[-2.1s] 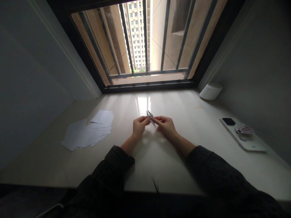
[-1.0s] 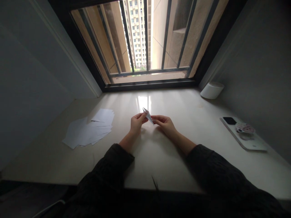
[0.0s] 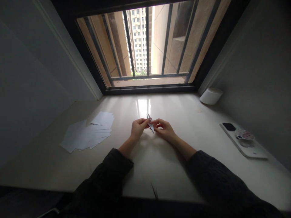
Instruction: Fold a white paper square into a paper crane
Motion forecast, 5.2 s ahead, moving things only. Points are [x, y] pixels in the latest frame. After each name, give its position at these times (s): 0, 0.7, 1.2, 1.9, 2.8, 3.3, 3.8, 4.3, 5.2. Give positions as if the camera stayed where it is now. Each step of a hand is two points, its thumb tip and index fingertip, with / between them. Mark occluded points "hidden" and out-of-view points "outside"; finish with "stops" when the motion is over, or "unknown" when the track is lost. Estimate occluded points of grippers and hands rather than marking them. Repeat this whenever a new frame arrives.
folded white paper crane: [151, 124] [153, 125] [153, 124] [154, 122] [152, 122] [152, 120] [152, 120] [149, 118] [153, 123]
right hand: [152, 128]/[150, 124] [153, 126]/[153, 126] [154, 125]/[154, 126] [155, 122]/[155, 121] [154, 123]/[154, 125] [153, 125]/[153, 125] [156, 123]/[154, 119] [153, 126]/[149, 119] [154, 126]/[153, 123]

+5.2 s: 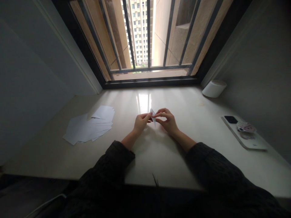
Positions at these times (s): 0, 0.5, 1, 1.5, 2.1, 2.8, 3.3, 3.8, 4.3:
right hand: [154, 119]/[153, 116] [155, 117]/[154, 116] [154, 118]/[153, 117] [153, 119]/[152, 118] [155, 116]/[155, 114] [155, 116]/[155, 115] [155, 115]/[155, 112] stops

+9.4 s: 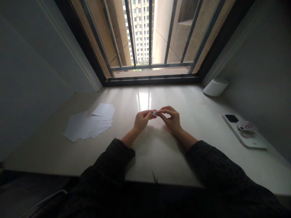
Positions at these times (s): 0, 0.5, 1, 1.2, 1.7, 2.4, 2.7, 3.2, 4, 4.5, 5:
left hand: [154, 111]/[156, 110] [160, 118]/[155, 106] [156, 114]/[155, 110] [155, 114]/[155, 111] [155, 114]/[154, 111] [155, 113]/[153, 110] [154, 111]/[150, 109] [156, 115]/[154, 111] [159, 118]/[157, 118] [160, 118]/[158, 119] [159, 119]/[159, 122]

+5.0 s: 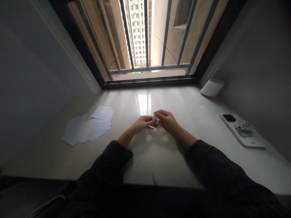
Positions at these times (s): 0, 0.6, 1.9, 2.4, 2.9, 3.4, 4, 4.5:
folded white paper crane: [156, 119] [158, 118] [155, 115] [155, 114] [154, 113] [153, 112] stops
left hand: [157, 120]/[158, 123] [160, 123]/[157, 119] [156, 117]/[155, 118] [156, 117]/[155, 117] [154, 116]/[154, 116] [154, 115]/[153, 114] stops

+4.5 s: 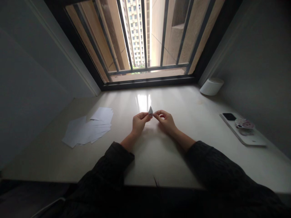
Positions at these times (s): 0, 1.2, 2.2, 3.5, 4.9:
right hand: [154, 115]/[154, 116] [155, 114]/[154, 116] [157, 111]/[157, 115] [158, 111]/[157, 111] [158, 112]/[156, 111]

